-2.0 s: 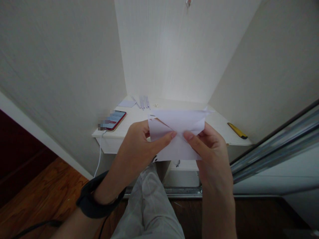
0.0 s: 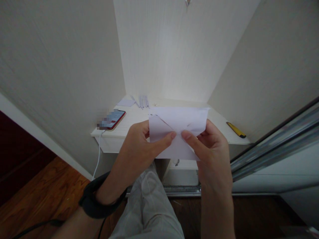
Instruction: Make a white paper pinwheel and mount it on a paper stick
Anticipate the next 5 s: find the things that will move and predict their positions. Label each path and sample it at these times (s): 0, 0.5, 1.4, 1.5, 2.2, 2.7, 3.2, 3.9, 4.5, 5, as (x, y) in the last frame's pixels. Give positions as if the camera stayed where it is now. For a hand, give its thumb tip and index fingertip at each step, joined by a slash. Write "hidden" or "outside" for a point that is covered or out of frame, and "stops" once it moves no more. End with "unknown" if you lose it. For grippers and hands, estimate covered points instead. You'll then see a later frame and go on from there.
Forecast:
left hand: (175, 133)/(173, 132) (176, 133)/(173, 130) (172, 134)/(174, 129) (173, 134)/(174, 131) (176, 134)/(172, 131) (176, 134)/(173, 131) (166, 152)/(175, 132) (178, 151)/(174, 131) (179, 145)/(176, 131) (184, 151)/(185, 132)
right hand: (184, 131)/(186, 118) (185, 132)/(189, 118) (182, 132)/(186, 116) (182, 132)/(186, 117) (182, 132)/(187, 118) (181, 134)/(185, 119) (185, 134)/(189, 119) (183, 135)/(188, 118) (179, 137)/(187, 119) (179, 138)/(189, 129)

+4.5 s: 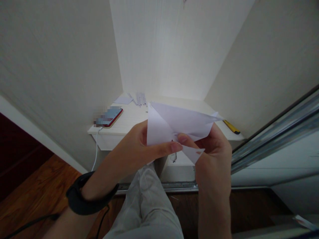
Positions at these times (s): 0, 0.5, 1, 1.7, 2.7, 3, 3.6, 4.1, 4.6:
left hand: (179, 145)/(176, 130) (184, 150)/(185, 131) (187, 154)/(186, 133) (172, 145)/(179, 130) (177, 143)/(177, 126) (175, 142)/(176, 126) (176, 142)/(176, 126) (180, 142)/(173, 123) (172, 138)/(171, 119)
right hand: (179, 136)/(187, 118) (179, 137)/(189, 129) (179, 138)/(186, 132) (179, 138)/(184, 121) (178, 141)/(184, 120) (178, 141)/(184, 127) (181, 141)/(184, 126) (180, 138)/(187, 118) (180, 138)/(186, 118)

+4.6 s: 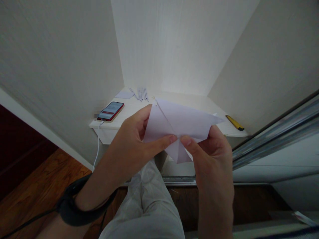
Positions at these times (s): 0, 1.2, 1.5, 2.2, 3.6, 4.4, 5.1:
white paper pinwheel: (179, 128) (179, 127) (176, 130) (166, 118) (161, 125) (157, 127) (157, 127)
left hand: (173, 135)/(172, 114) (177, 134)/(173, 114) (174, 135)/(170, 115) (164, 121)/(160, 112) (162, 133)/(156, 124) (152, 128)/(147, 124) (142, 130)/(157, 132)
right hand: (182, 135)/(189, 113) (184, 135)/(192, 113) (178, 137)/(183, 121) (166, 122)/(171, 110) (161, 124)/(164, 119) (158, 129)/(161, 120) (158, 130)/(161, 120)

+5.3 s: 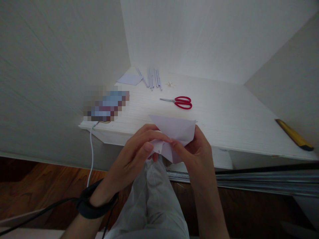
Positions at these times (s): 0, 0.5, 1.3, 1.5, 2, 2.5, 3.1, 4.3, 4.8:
white paper pinwheel: (172, 137) (171, 140) (171, 141) (172, 141) (170, 143) (168, 144) (169, 146) (166, 148) (166, 148)
left hand: (153, 143)/(170, 143) (164, 146)/(167, 137) (145, 140)/(165, 141) (158, 147)/(169, 140) (160, 149)/(165, 136) (152, 158)/(163, 149) (163, 153)/(161, 143) (163, 150)/(157, 145) (162, 149)/(159, 143)
right hand: (172, 140)/(177, 126) (172, 143)/(177, 126) (173, 144)/(178, 127) (172, 144)/(177, 127) (172, 147)/(177, 128) (170, 147)/(175, 128) (167, 148)/(172, 130) (166, 150)/(172, 131) (166, 150)/(171, 133)

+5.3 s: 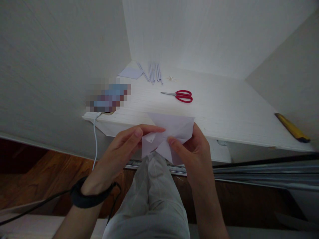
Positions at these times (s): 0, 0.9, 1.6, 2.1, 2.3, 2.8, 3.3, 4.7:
left hand: (146, 129)/(158, 133) (162, 142)/(164, 131) (164, 141)/(164, 134) (165, 141)/(158, 119) (166, 141)/(155, 116) (169, 139)/(151, 115) (170, 142)/(155, 124) (169, 138)/(167, 129)
right hand: (170, 138)/(175, 123) (170, 139)/(174, 123) (169, 140)/(174, 123) (173, 140)/(177, 124) (172, 141)/(178, 126) (175, 141)/(180, 129) (197, 129)/(196, 122) (178, 142)/(170, 142)

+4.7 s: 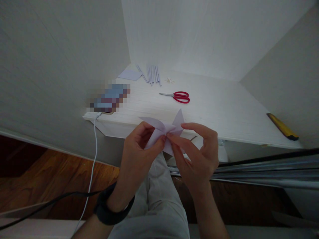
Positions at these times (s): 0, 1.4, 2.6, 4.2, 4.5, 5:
white paper pinwheel: (165, 133) (165, 133) (166, 134) (154, 107) (155, 109) (171, 119)
small pin: hidden hidden hidden (173, 82) (176, 88) (199, 131)
left hand: (167, 135)/(165, 127) (165, 133)/(161, 126) (169, 136)/(162, 132) (152, 107)/(148, 106) (152, 108)/(148, 104) (166, 116)/(159, 109)
right hand: (176, 139)/(168, 138) (181, 134)/(176, 129) (174, 131)/(177, 131) (176, 82)/(177, 82) (179, 78)/(177, 77) (200, 120)/(203, 123)

